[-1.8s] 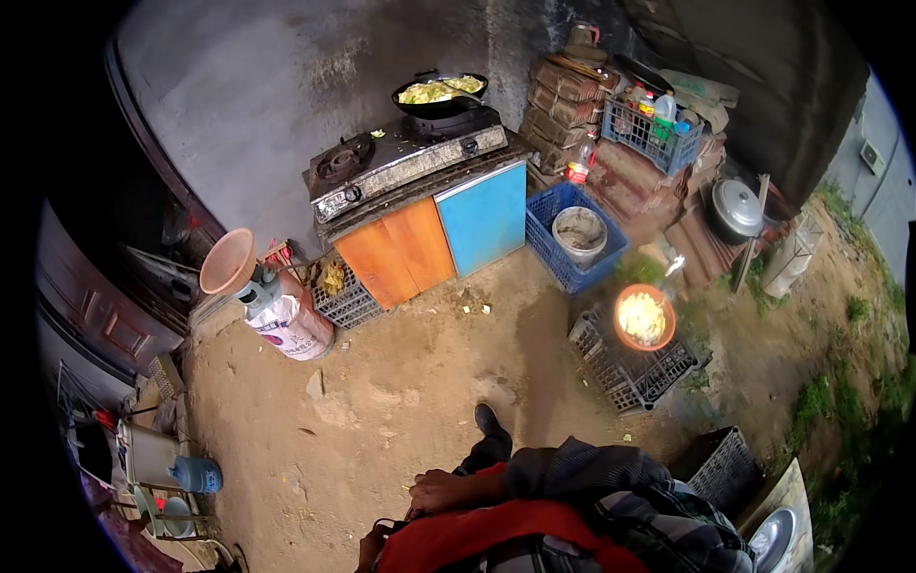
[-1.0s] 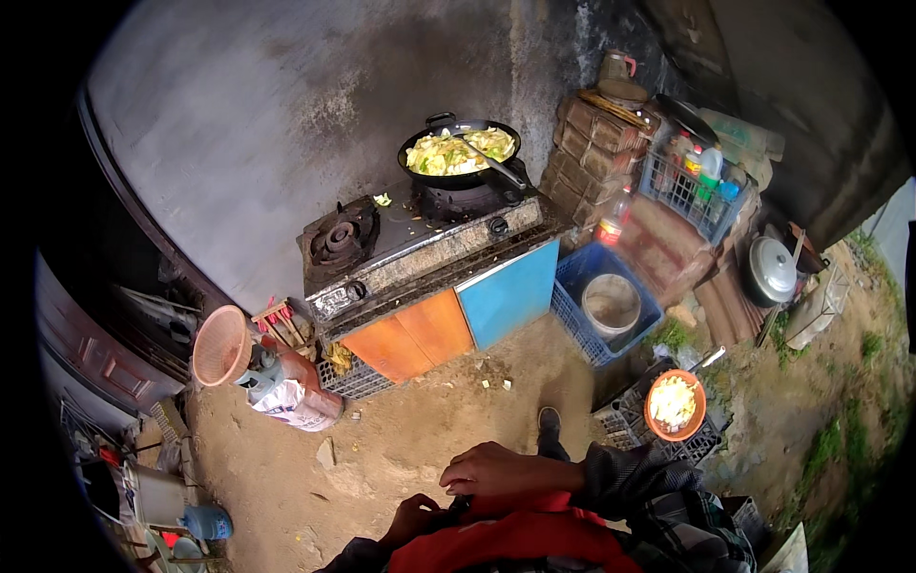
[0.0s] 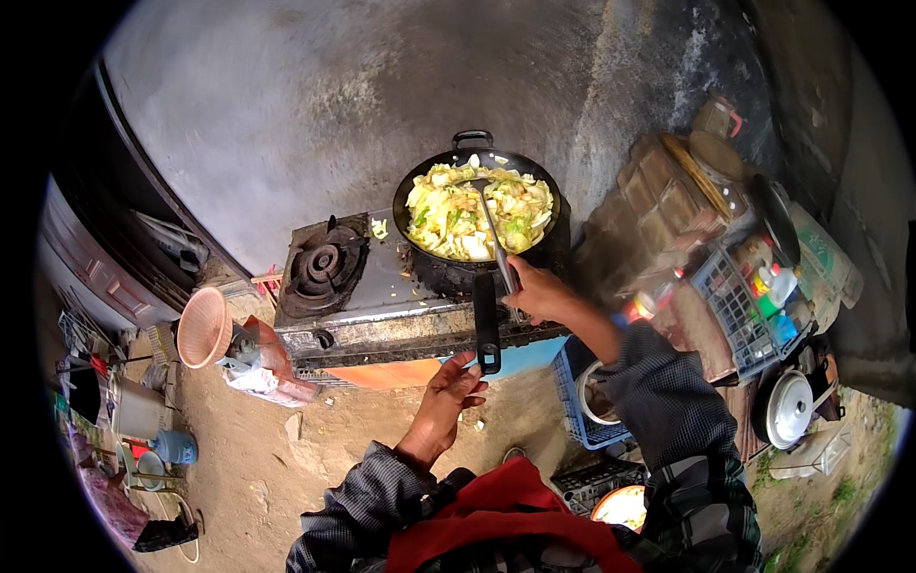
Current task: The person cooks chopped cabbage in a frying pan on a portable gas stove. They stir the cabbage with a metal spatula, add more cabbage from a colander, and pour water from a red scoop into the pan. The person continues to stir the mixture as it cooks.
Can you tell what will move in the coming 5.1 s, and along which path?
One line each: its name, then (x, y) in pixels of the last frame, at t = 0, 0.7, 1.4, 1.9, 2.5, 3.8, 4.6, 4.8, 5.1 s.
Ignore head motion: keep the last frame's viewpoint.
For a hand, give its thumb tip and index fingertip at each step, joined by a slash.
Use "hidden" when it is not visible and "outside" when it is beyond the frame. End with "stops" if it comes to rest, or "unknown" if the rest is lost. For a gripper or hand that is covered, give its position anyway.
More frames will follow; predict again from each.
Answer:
metal spatula: (494, 233) (558, 184) (497, 226) (601, 213) (576, 255) (528, 251) (504, 182) (486, 186) (497, 244)
left hand: (471, 368)/(476, 360) (510, 320)/(514, 326) stops
right hand: (509, 299)/(513, 261) (564, 213)/(567, 194) (527, 248)/(502, 215) (656, 245)/(622, 202) (602, 260)/(589, 238) (574, 256)/(560, 237) (535, 190)/(513, 170) (507, 194)/(487, 174) (560, 258)/(519, 234)

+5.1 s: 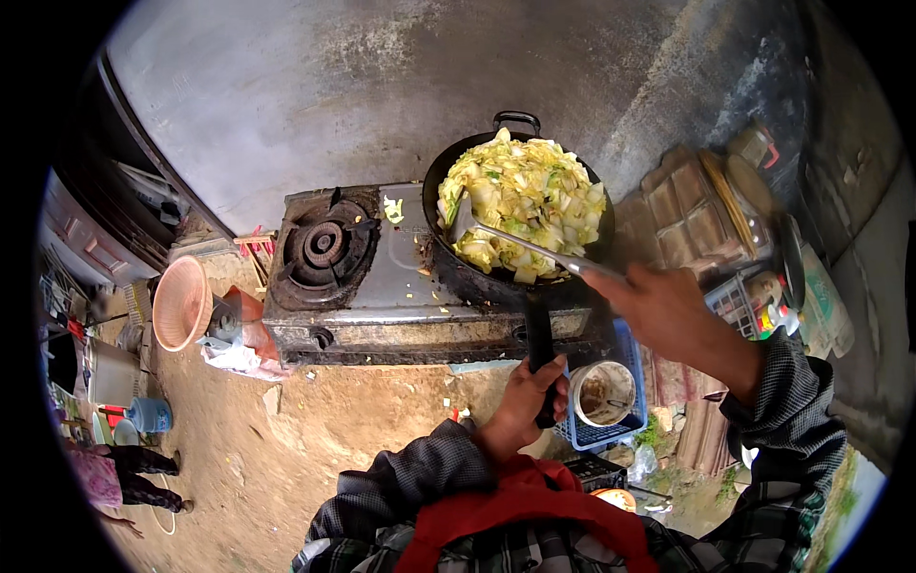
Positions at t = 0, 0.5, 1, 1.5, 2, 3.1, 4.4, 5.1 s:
metal spatula: (530, 246) (633, 271) (591, 274) (653, 250) (641, 226) (598, 187) (572, 202) (545, 212)
left hand: (563, 357)/(557, 366) (559, 356)/(557, 361) (556, 359)/(556, 363) (556, 360)/(557, 364) (548, 362)/(549, 365) (558, 362)/(555, 369) (507, 359)/(506, 347) (513, 309)/(522, 295)
right hand: (632, 306)/(595, 271) (713, 347)/(700, 304) (667, 331)/(653, 301) (685, 320)/(684, 288) (680, 304)/(676, 272) (629, 253)/(629, 228) (607, 291)/(611, 247) (546, 289)/(566, 246)

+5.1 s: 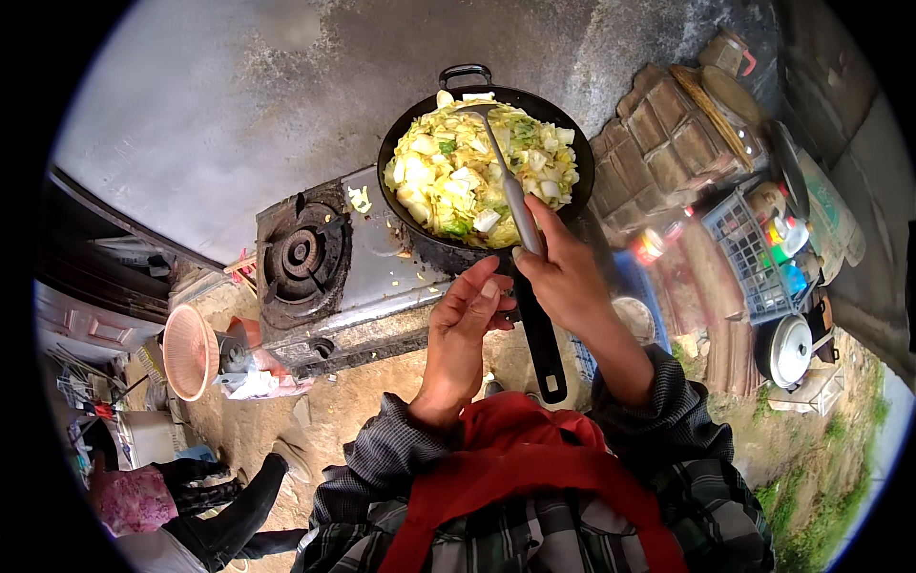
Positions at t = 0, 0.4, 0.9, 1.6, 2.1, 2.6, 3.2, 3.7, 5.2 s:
metal spatula: (505, 169) (501, 199) (518, 206) hidden hidden hidden (507, 207) (507, 207) (403, 167)
orange plastic colander: (647, 453) (647, 453) (647, 453) (647, 453) (620, 462) (615, 467) (738, 346) (723, 231) (568, 66)
left hand: (491, 286)/(500, 266) (492, 274)/(504, 269) (495, 277)/(506, 274) (384, 230)/(401, 258) (378, 392)/(375, 399) (587, 446)/(575, 429) (720, 403)/(715, 346) (702, 297)/(658, 229) (456, 226)/(441, 218)
right hand: (525, 255)/(538, 201) (515, 290)/(527, 223) (535, 306)/(552, 259) (630, 451)/(628, 449) (616, 484)/(615, 487) (618, 504)/(624, 499) (799, 379)/(796, 362) (817, 243)/(802, 205) outside

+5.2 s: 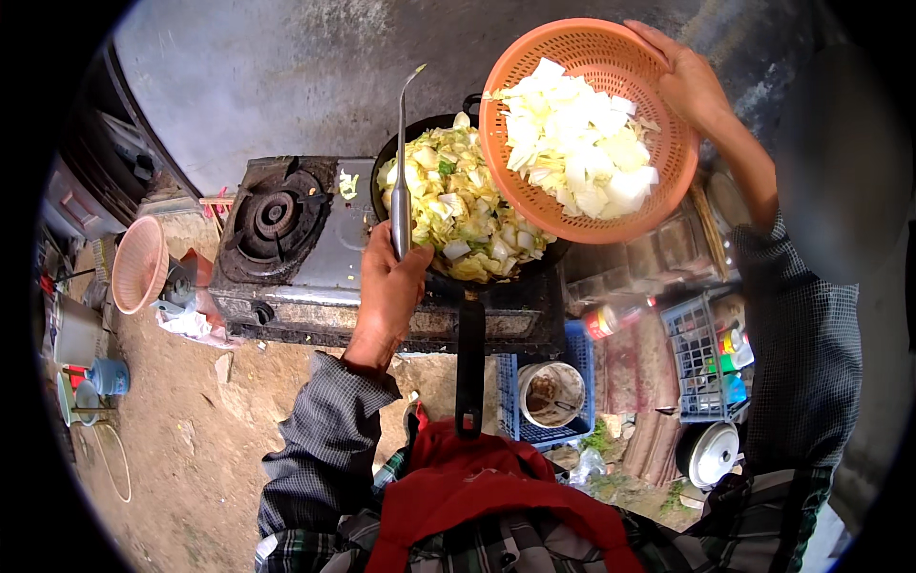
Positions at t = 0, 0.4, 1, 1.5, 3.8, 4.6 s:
metal spatula: (401, 169) (398, 169) (391, 188) (378, 196) (418, 197) (406, 192)
orange plastic colander: (588, 130) (553, 111) (527, 100) (522, 97) (539, 52) (592, 35)
left hand: (428, 242)/(417, 230) (421, 248)/(408, 233) (413, 270)/(403, 249) (403, 283)/(393, 259) (433, 288)/(422, 262) (424, 281)/(414, 255)
right hand: (648, 72)/(630, 25) (596, 50)/(566, 3) (566, 45)/(524, 7) (557, 59)/(510, 20) (568, 120)/(546, 79) (611, 111)/(606, 65)

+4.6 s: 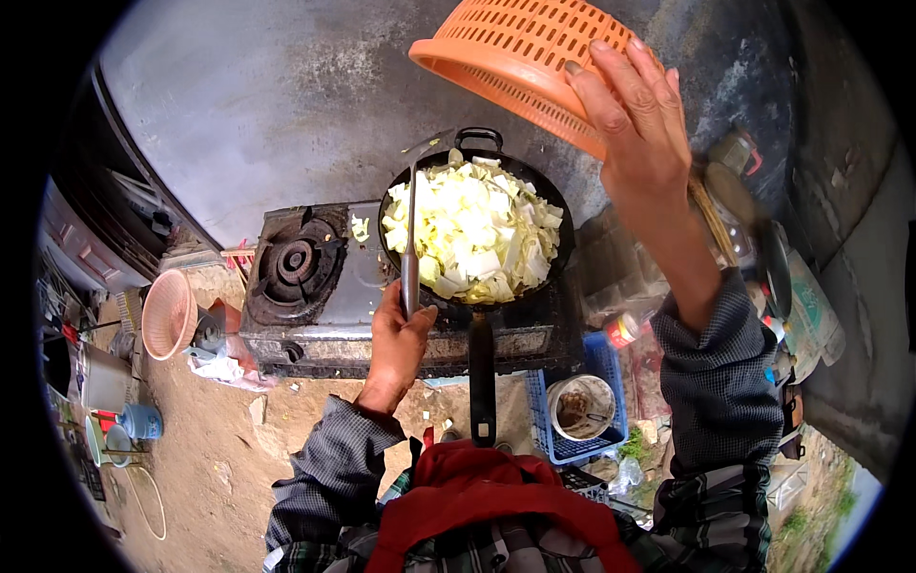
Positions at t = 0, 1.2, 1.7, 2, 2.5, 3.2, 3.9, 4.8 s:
metal spatula: (411, 229) (638, 447) (625, 518) (620, 517) (601, 288) (517, 181) (516, 256) (542, 264)
orange plastic colander: (532, 69) (556, 546) (609, 571) (609, 571) hidden hidden hidden hidden
left hand: (435, 306)/(424, 285) (562, 528)/(564, 487) (569, 565)/(575, 557) (547, 564)/outside (456, 461)/(466, 453) (473, 374)/(463, 355) (480, 380)/(486, 372) (480, 382)/(484, 377)
right hand: (568, 130)/(548, 94) (536, 569)/(539, 571) (565, 552)/(556, 540) outside/(535, 540) (596, 434)/(597, 408) (588, 225)/(564, 191) (588, 319)/(575, 284) (594, 340)/(591, 303)

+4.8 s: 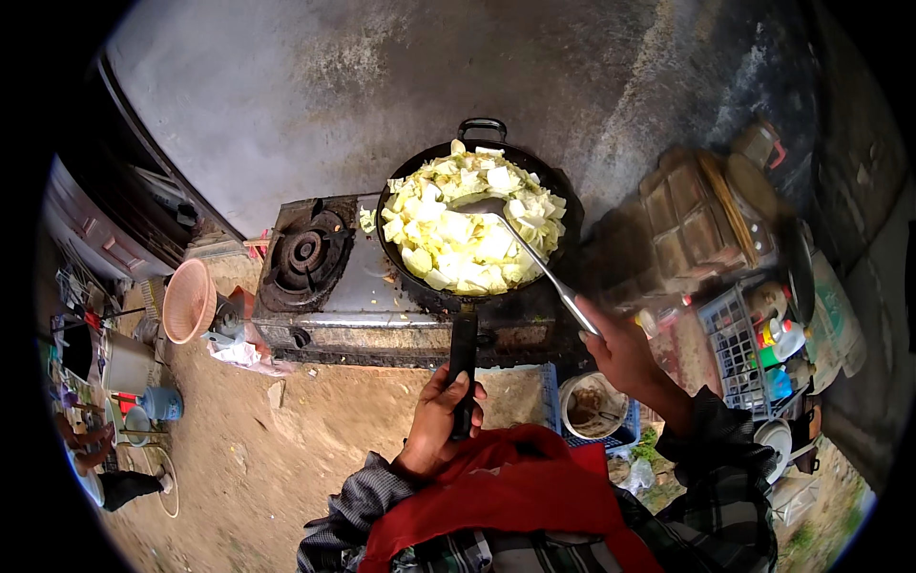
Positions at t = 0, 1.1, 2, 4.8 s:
metal spatula: (532, 256) (495, 241) (480, 227) outside
black frying pan: (475, 222) (475, 221) (463, 225) outside
right hand: (587, 338)/(583, 299) (582, 289)/(559, 256) (569, 277)/(546, 243) outside/(284, 569)

